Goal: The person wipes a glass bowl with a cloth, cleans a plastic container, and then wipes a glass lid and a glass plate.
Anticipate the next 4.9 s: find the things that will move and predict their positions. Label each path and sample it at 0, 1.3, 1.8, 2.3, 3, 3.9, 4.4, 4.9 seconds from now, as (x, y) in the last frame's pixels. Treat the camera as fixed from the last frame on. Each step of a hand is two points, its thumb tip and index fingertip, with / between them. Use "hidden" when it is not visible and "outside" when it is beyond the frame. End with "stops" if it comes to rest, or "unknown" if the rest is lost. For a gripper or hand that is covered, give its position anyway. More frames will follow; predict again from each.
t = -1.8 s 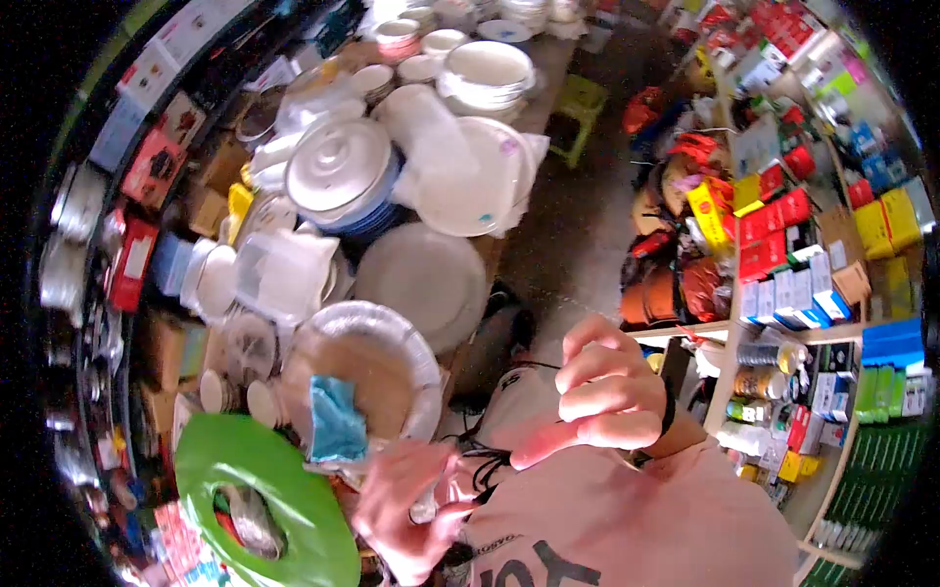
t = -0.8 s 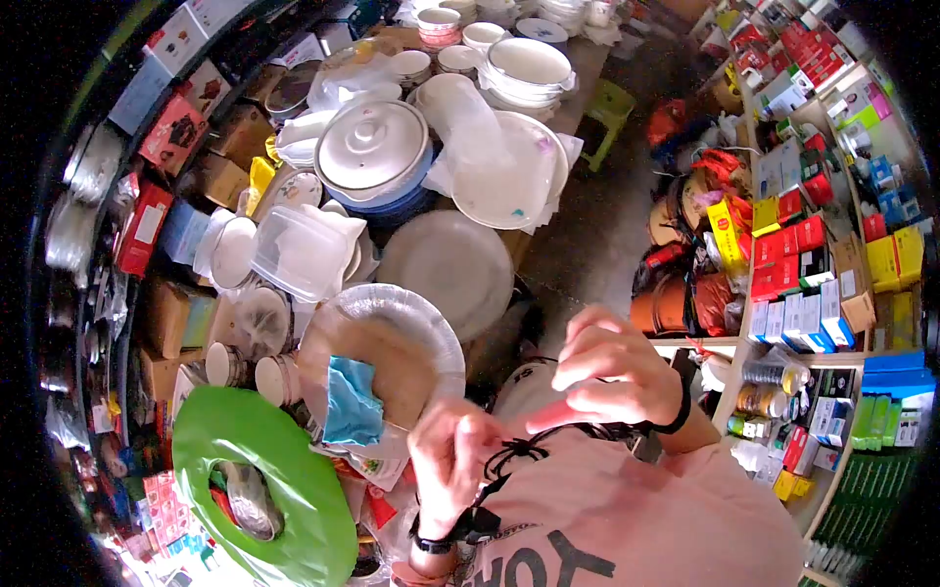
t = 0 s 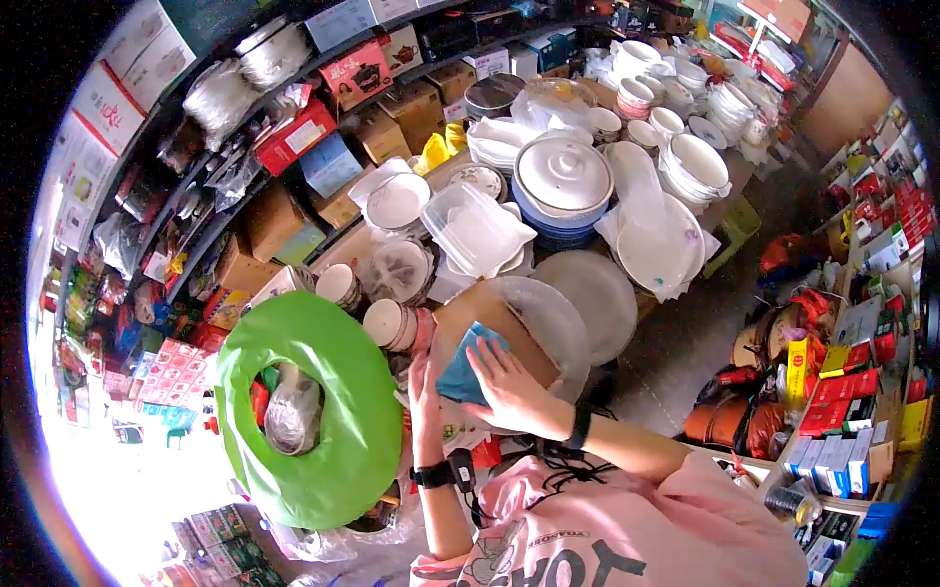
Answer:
blue cloth: (467, 367) (548, 358) (599, 289) (552, 339) (507, 301) (472, 309) (468, 300) (446, 341)
left hand: (428, 361)/(424, 348) (429, 347)/(441, 338) (428, 347)/(441, 336) (431, 347)/(440, 336) (432, 345)/(440, 337) (435, 343)/(438, 330) (435, 342)/(439, 332) (418, 343)/(441, 338)
right hand: (468, 401)/(474, 348) (568, 380)/(567, 365) (613, 302)/(614, 302) (548, 371)/(553, 330) (508, 333)/(505, 291) (475, 339)/(467, 298) (466, 324)/(480, 292) (453, 358)/(445, 336)

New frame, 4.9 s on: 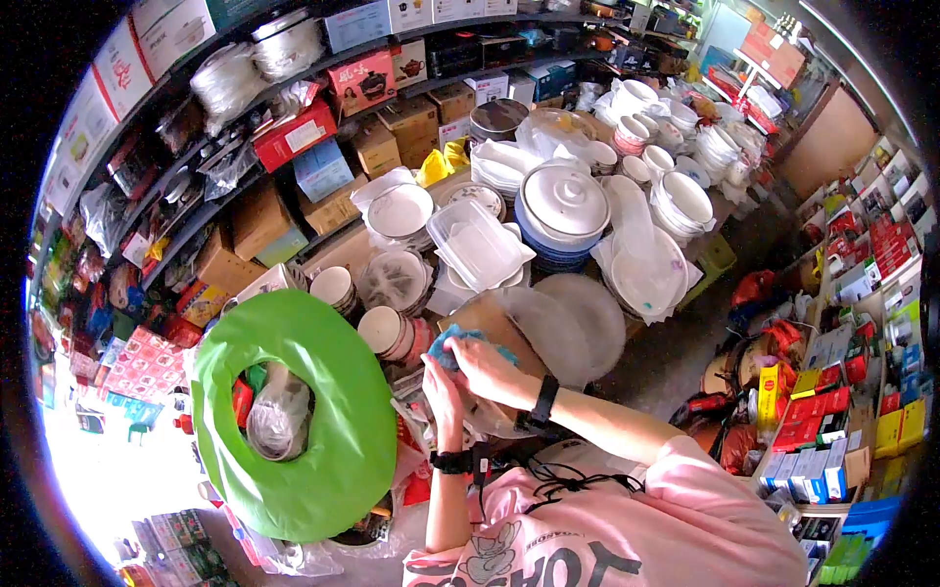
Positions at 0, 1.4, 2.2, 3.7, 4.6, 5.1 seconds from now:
blue cloth: (458, 348) (561, 324) (496, 313) (602, 438) (616, 304) (573, 327)
clear glass plate: (504, 361) (517, 362) (515, 359) (526, 394) (513, 372) (502, 361)
left hand: (428, 349)/(446, 346) (453, 351)/(451, 338) (455, 349)/(448, 336) (405, 381)/(414, 348) (447, 387)/(449, 380) (441, 374)/(442, 364)
right hand: (460, 366)/(454, 343) (579, 334)/(566, 324) (493, 339)/(483, 331) (603, 446)/(595, 428) (625, 303)/(614, 299) (572, 341)/(579, 351)

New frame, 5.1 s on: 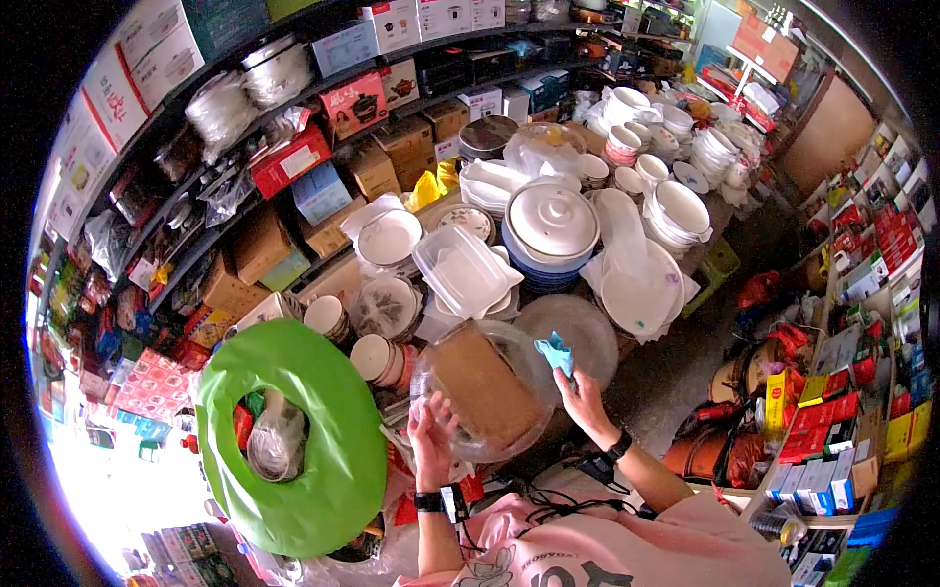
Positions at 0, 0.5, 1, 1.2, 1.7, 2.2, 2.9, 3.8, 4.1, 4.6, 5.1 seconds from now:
blue cloth: (555, 354) (518, 345) (442, 339) (422, 352) (421, 392) (460, 435) (517, 428) (502, 328) (474, 321) (423, 353) (440, 411)
left hand: (422, 404)/(424, 394) (419, 402)/(423, 393) (420, 402)/(423, 394) (420, 403)/(423, 394) (379, 417)/(413, 391) (406, 406)/(425, 392) (424, 405)/(425, 393) (424, 405)/(425, 396) (424, 406)/(425, 396) (419, 406)/(425, 393) (388, 409)/(419, 392)
right hand: (554, 369)/(563, 377) (519, 359)/(521, 333) (442, 348)/(449, 329) (415, 366)/(420, 349) (406, 420)/(409, 403) (454, 468)/(441, 444) (519, 453)/(504, 426) (505, 333)/(505, 323) (478, 336)/(482, 319) (417, 370)/(419, 350) (437, 444)/(421, 415)

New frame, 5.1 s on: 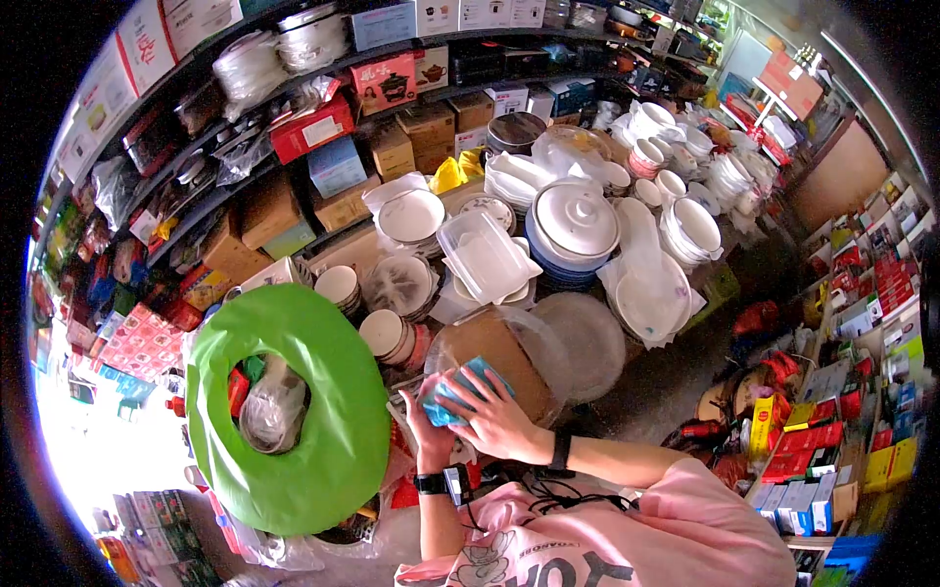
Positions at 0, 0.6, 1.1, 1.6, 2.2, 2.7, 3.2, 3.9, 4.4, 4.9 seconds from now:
blue cloth: (460, 390) (536, 400) (539, 329) (482, 314) (440, 372) (468, 407) (510, 423) (528, 335) (492, 323) (475, 365)
left hand: (401, 385)/(435, 371) (430, 377)/(438, 374) (430, 377)/(437, 373) (430, 376)/(438, 372) (393, 387)/(423, 369) (411, 379)/(437, 371) (427, 371)/(438, 372) stops
right hand: (454, 424)/(441, 393) (540, 421)/(529, 394) (543, 336)/(541, 322) (475, 327)/(482, 308) (423, 403)/(423, 378) (462, 442)/(445, 413) (520, 451)/(496, 425) (532, 347)/(534, 332) (472, 340)/(471, 312) (459, 401)/(444, 371)

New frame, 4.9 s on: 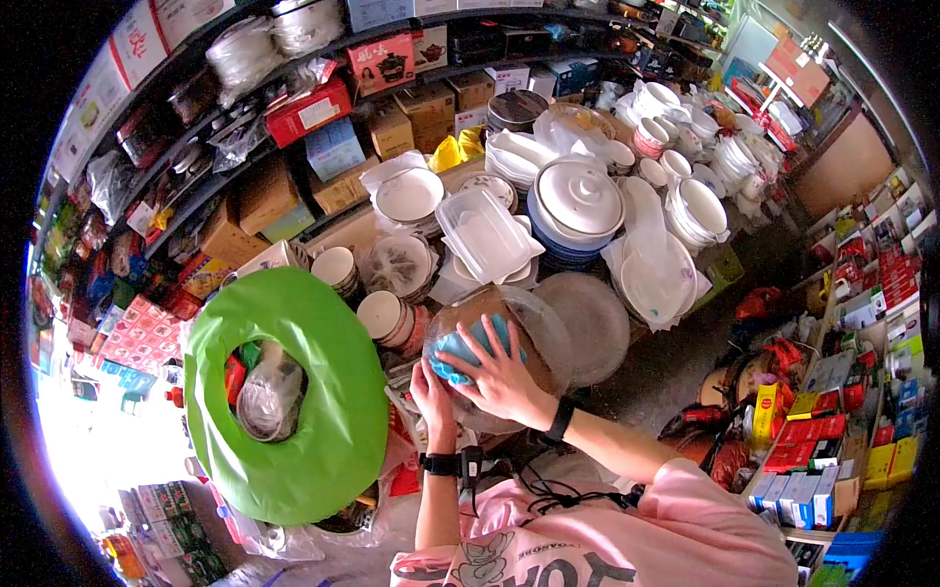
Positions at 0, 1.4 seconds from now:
blue cloth: (474, 348) (508, 291)
right hand: (458, 385)/(442, 354) (505, 296)/(510, 288)

